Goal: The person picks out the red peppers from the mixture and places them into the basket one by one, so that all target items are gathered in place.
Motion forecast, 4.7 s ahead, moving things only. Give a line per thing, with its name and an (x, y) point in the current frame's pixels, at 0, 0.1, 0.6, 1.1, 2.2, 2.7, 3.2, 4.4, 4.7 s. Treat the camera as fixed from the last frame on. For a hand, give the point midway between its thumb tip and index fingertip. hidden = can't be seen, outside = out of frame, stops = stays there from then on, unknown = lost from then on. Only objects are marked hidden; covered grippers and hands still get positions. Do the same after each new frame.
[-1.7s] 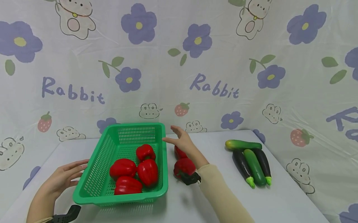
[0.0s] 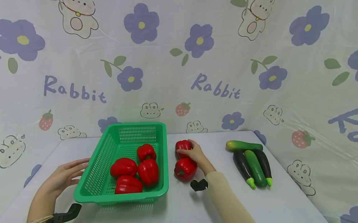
red bell pepper: (183, 149) (183, 149) (184, 148) (185, 148) (180, 138) (176, 134) (172, 132) (153, 131) (147, 133)
right hand: (186, 142) (186, 142) (186, 142) (187, 141) (183, 131) (178, 128) (175, 125) (158, 125) (152, 126)

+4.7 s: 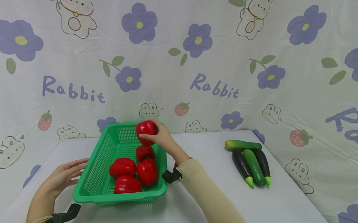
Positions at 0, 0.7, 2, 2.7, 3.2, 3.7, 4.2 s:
red bell pepper: (146, 133) (138, 138) (131, 147) (124, 150) (128, 147) (132, 145) (132, 144)
right hand: (151, 126) (144, 132) (136, 140) (131, 142) (135, 138) (138, 137) (138, 137)

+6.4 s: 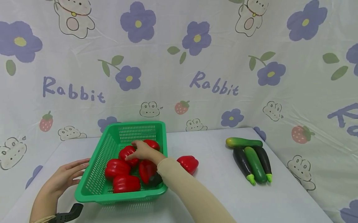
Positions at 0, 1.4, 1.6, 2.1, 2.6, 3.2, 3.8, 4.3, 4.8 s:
right hand: (137, 147) (140, 137) (145, 136) (157, 136) (168, 139) (178, 146) (186, 152) (187, 155) (188, 156)

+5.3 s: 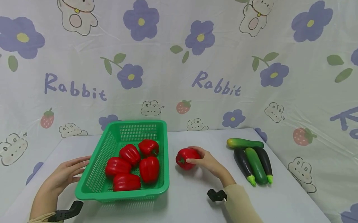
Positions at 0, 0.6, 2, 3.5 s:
red bell pepper: (187, 159) (184, 144) (156, 133) (135, 161)
right hand: (190, 150) (187, 136) (159, 127) (137, 152)

